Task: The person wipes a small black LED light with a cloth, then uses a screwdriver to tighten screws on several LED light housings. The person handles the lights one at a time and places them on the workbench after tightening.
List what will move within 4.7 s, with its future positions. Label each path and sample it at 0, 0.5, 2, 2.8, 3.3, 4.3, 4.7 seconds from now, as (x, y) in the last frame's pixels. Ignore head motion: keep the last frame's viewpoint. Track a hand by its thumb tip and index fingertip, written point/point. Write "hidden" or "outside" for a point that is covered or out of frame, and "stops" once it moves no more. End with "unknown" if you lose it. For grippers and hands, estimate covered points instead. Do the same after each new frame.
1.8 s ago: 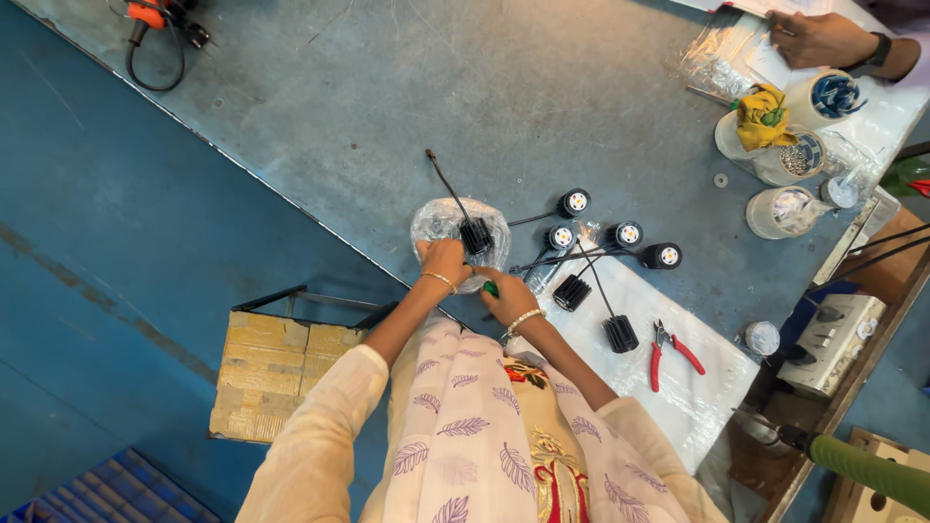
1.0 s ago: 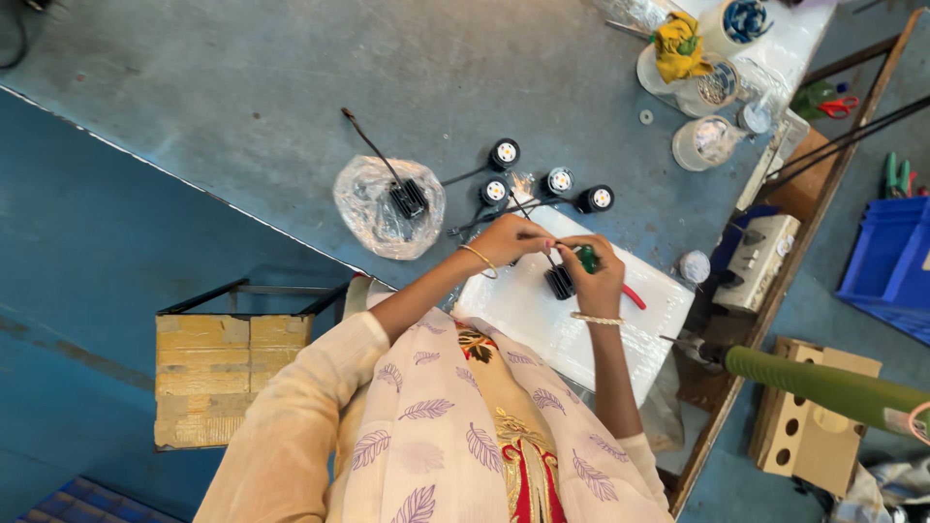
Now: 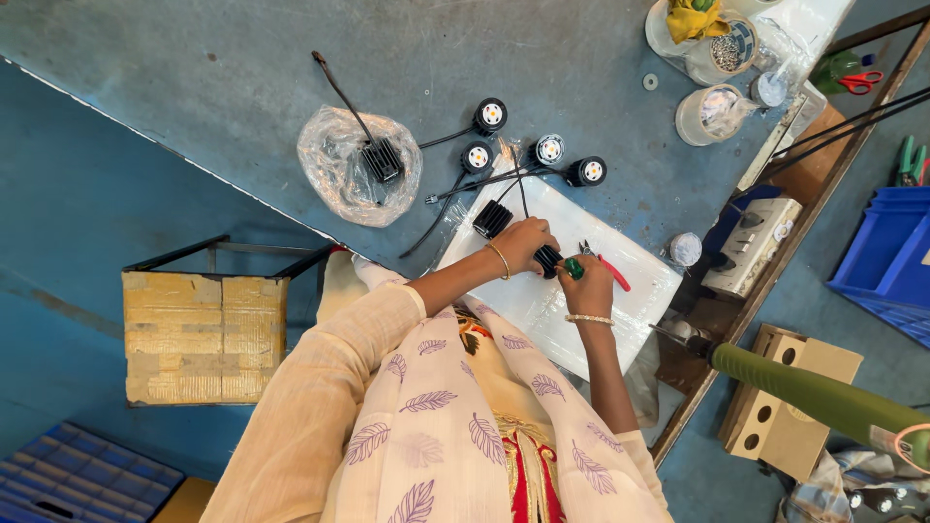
green-handled screwdriver: (573, 269) (621, 277) (594, 275) (596, 276) (599, 280) (602, 272) (604, 271)
right hand: (559, 268)/(565, 265) (611, 270)/(630, 260) (598, 274)/(600, 266) (587, 270)/(610, 255) (591, 274)/(612, 269) (593, 257)/(607, 250) (600, 262)/(613, 259)

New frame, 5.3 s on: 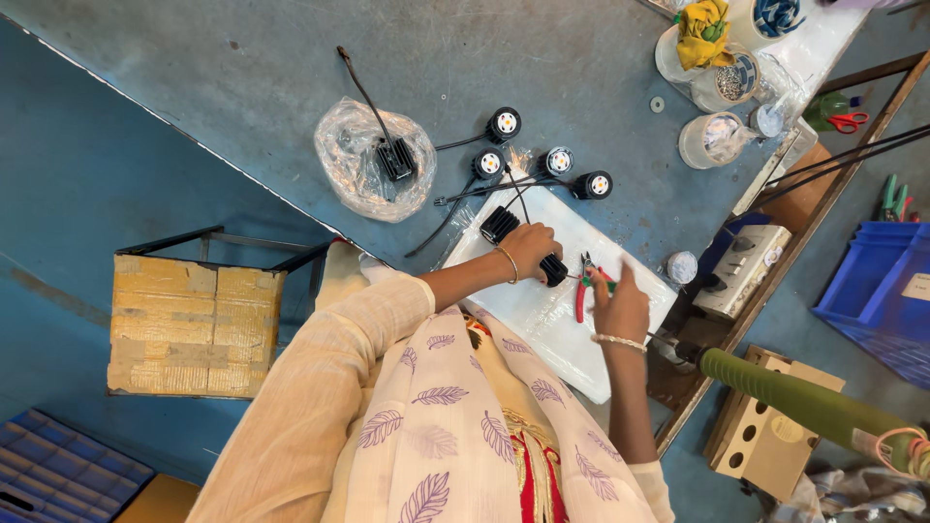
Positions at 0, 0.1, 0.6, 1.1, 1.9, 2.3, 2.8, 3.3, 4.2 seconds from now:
green-handled screwdriver: (599, 283) (598, 279) (597, 278) (597, 274) (628, 271) (619, 258) (618, 259) (613, 258) (548, 273)
left hand: (543, 282)/(556, 259) (542, 282)/(555, 260) (543, 280)/(556, 257) (542, 278)/(556, 256) (392, 155)/(393, 152) (408, 162)/(412, 156) (404, 162)/(405, 155) (398, 165)/(397, 156) (521, 258)/(525, 234)
right hand: (591, 274)/(618, 266) (593, 275)/(609, 265) (595, 265)/(608, 266) (591, 266)/(601, 269) (627, 269)/(632, 265) (625, 257)/(625, 253) (626, 258)/(626, 256) (620, 257)/(620, 253) (529, 271)/(525, 258)

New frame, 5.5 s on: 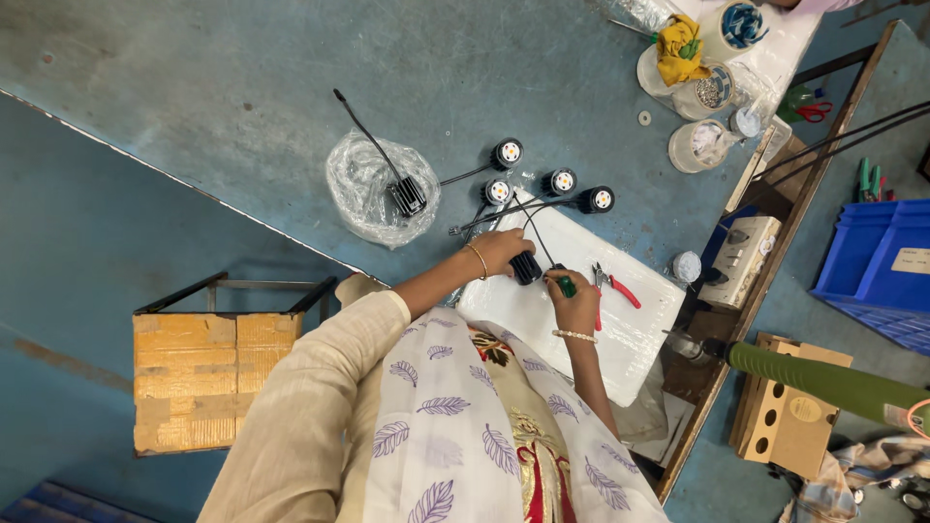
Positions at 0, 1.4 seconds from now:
green-handled screwdriver: (565, 286) (599, 284)
right hand: (549, 282)/(551, 274) (595, 276)/(613, 273)

